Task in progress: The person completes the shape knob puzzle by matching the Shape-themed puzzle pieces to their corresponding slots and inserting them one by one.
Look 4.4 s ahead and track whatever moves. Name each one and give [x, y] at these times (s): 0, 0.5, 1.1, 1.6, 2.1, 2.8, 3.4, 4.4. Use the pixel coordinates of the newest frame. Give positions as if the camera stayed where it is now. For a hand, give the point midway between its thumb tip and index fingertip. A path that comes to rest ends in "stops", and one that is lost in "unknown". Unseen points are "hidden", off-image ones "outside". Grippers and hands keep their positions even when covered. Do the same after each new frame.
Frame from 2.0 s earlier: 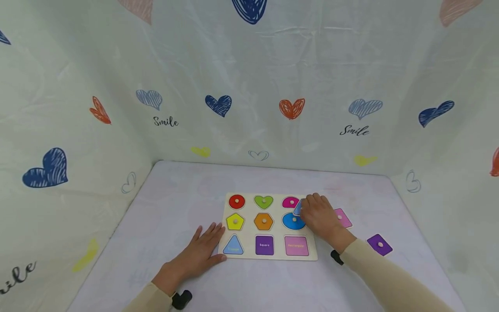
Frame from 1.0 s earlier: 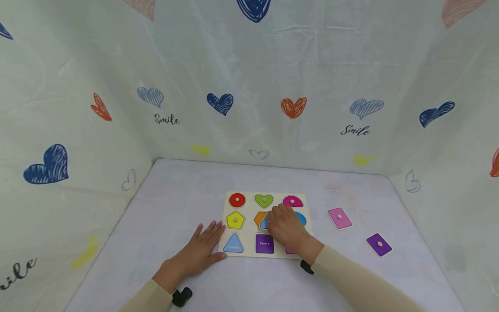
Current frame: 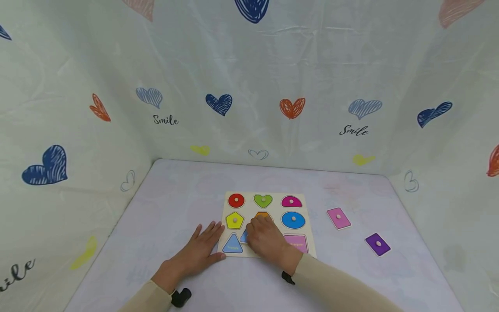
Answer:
light blue triangle puzzle piece: [248, 236] [236, 242] stops
right hand: [249, 238] [237, 241] [231, 243] [229, 244] [228, 244] [234, 238] [267, 222] [358, 229]

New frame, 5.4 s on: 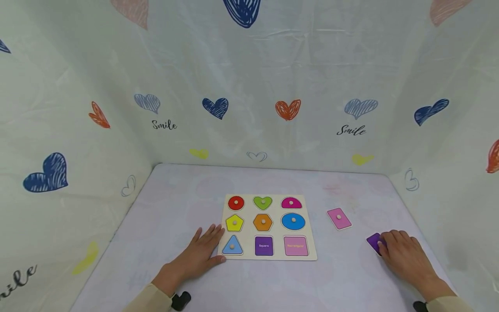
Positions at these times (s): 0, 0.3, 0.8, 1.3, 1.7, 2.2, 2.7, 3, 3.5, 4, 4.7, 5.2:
purple square puzzle piece: [379, 244] [379, 244] [381, 244] [373, 233] [348, 226] [326, 225] [304, 227] [292, 230] [278, 235] [267, 242] [264, 244] [264, 245]
right hand: [384, 245] [383, 246] [383, 247] [377, 235] [352, 227] [328, 227] [305, 229] [294, 232] [279, 237] [268, 242] [264, 244] [263, 245]

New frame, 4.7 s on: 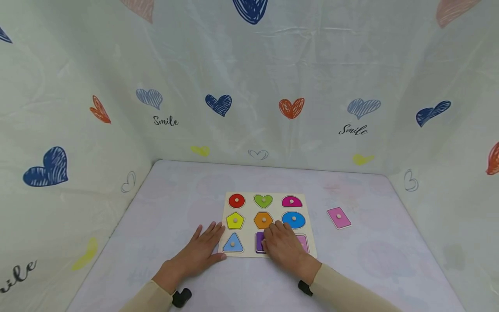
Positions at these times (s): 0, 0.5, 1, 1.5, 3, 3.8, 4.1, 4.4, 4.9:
right hand: [265, 243] [264, 244] [265, 234] [290, 220] [343, 216] [343, 218] stops

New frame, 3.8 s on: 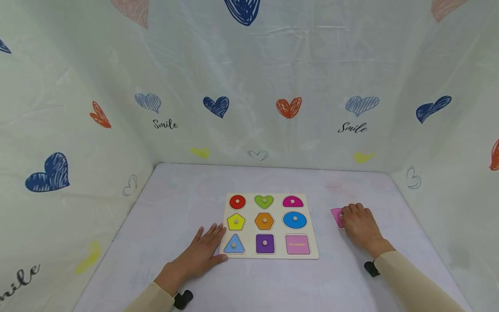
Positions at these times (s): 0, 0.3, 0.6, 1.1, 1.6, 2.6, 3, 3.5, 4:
pink rectangle puzzle piece: [343, 218] [346, 220] [345, 219] [344, 219] [342, 217] [310, 228] [300, 241] [297, 243] [298, 244]
right hand: [344, 217] [347, 219] [346, 221] [347, 219] [346, 218] [314, 230] [302, 241] [300, 243] [299, 244]

